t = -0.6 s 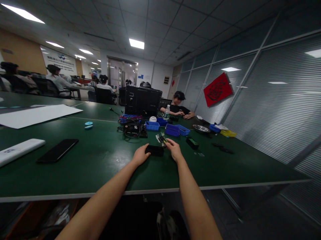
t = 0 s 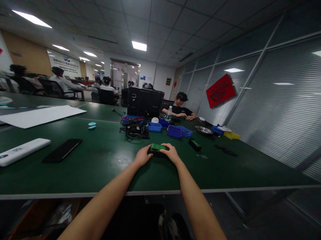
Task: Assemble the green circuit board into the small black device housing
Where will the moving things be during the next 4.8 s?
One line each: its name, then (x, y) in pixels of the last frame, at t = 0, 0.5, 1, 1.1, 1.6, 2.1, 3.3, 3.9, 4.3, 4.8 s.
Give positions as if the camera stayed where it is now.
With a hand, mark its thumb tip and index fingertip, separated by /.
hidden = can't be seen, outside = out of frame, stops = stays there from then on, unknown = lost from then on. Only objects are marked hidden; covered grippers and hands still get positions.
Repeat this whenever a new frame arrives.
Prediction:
small black device housing: (156, 152) (156, 152) (157, 153) (156, 152) (165, 146) (171, 146) (149, 147) (142, 146) (111, 141) (89, 138)
green circuit board: (158, 147) (156, 150) (156, 151) (156, 151) (165, 147) (169, 147) hidden hidden hidden hidden
left hand: (152, 155)/(152, 145) (151, 155)/(151, 145) (150, 155)/(151, 146) (149, 154)/(152, 146) (148, 152)/(148, 144) (148, 152)/(148, 144) (153, 152)/(150, 143) (142, 151)/(143, 143) (114, 144)/(113, 138) (94, 140)/(81, 136)
right hand: (161, 150)/(161, 145) (160, 150)/(160, 146) (160, 152)/(160, 149) (160, 152)/(159, 148) (168, 149)/(170, 145) (170, 149)/(174, 146) (157, 147)/(154, 145) (159, 147)/(158, 150) (158, 149)/(157, 150) (158, 150)/(157, 150)

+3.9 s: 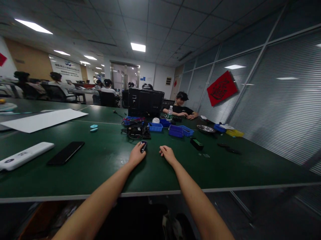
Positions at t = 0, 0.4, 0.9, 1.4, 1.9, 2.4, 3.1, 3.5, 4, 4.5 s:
small black device housing: (143, 147) (113, 142) (91, 141) (108, 141) (141, 144) (156, 150) (162, 144) (172, 139) (155, 146) (152, 148)
left hand: (144, 152)/(145, 143) (116, 146)/(115, 139) (97, 142)/(84, 139) (112, 144)/(105, 140) (143, 148)/(138, 143) (150, 158)/(152, 145) (145, 152)/(148, 146) (145, 151)/(148, 146) (154, 155)/(153, 143) (152, 154)/(153, 150)
right hand: (161, 147)/(160, 150) (160, 149)/(159, 150) (160, 150)/(159, 150) (159, 147)/(159, 151) (162, 144)/(161, 148) (157, 144)/(158, 143) (162, 146)/(167, 142) (176, 138)/(172, 138) (156, 146)/(154, 144) (163, 143)/(162, 143)

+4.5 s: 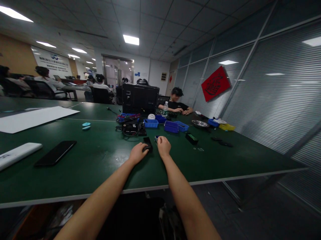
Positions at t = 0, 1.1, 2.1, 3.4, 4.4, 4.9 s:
small black device housing: (147, 144) (148, 144) (148, 144) (149, 147) (150, 148) (160, 140)
green circuit board: (157, 140) (166, 140) (153, 141) (150, 142) (150, 146) (158, 142)
left hand: (148, 150)/(148, 147) (147, 149)/(147, 144) (147, 149)/(142, 137) (145, 151)/(143, 139) (144, 151)/(145, 139) (142, 148)/(141, 138)
right hand: (158, 139)/(158, 139) (166, 140)/(168, 140) (158, 144)/(157, 139) (155, 144)/(153, 139) (153, 146)/(154, 144) (161, 144)/(163, 138)

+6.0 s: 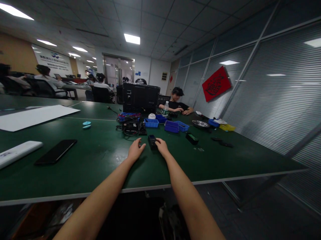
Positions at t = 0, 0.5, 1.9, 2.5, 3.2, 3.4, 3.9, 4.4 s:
small black device housing: (152, 142) (142, 141) (84, 137) (114, 140) (151, 142) (154, 140) (170, 135) (150, 146)
left hand: (144, 145)/(141, 138) (141, 147)/(140, 137) (90, 139)/(75, 137) (117, 143)/(111, 138) (150, 153)/(147, 139) (147, 151)/(144, 139) (145, 149)/(144, 139) (138, 148)/(138, 138)
right hand: (156, 142)/(154, 139) (150, 144)/(149, 144) (153, 144)/(151, 144) (153, 144)/(151, 144) (148, 145)/(154, 138) (154, 144)/(157, 141) (168, 138)/(174, 134) (154, 140)/(154, 146)

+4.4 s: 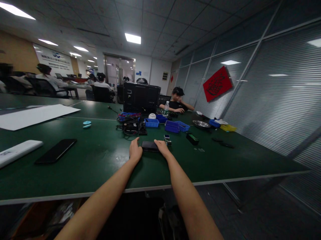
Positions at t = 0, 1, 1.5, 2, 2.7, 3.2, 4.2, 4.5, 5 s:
green circuit board: (168, 139) (166, 138) (165, 138) (160, 140) (158, 141) (153, 136) (150, 145) (151, 145) (154, 143)
left hand: (138, 148)/(139, 138) (146, 145)/(144, 138) (146, 145)/(144, 139) (146, 145)/(144, 139) (148, 150)/(144, 138) (147, 150)/(142, 138) (146, 150)/(143, 138) (145, 150)/(146, 139) (143, 149)/(143, 138)
right hand: (155, 140)/(154, 146) (165, 136)/(163, 138) (164, 141)/(168, 141) (159, 143)/(162, 142) (159, 144)/(162, 140) (158, 140)/(157, 136) (155, 143)/(154, 144) (155, 144)/(154, 145) (157, 145)/(158, 139)

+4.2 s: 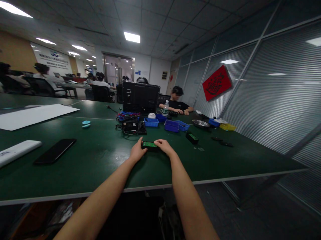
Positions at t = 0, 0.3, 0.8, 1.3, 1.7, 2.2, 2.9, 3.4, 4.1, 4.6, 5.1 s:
small black device housing: (150, 147) (150, 147) (154, 142) (158, 140) (152, 141) (152, 143) (141, 142) (119, 139) (86, 137) (105, 138) (135, 141)
green circuit board: (150, 145) (150, 145) (153, 142) (156, 142) hidden hidden hidden hidden hidden hidden hidden
left hand: (146, 149)/(142, 137) (144, 150)/(145, 138) (143, 148)/(142, 138) (144, 148)/(142, 138) (143, 147)/(142, 138) (143, 145)/(142, 139) (142, 147)/(139, 139) (120, 143)/(115, 136) (90, 140)/(83, 139) (108, 142)/(103, 138) (137, 146)/(133, 140)
right hand: (154, 142)/(154, 143) (155, 144)/(154, 144) (156, 144)/(158, 139) (158, 144)/(162, 141) (151, 147)/(155, 140) (158, 139)/(155, 139) (150, 143)/(149, 145) stops

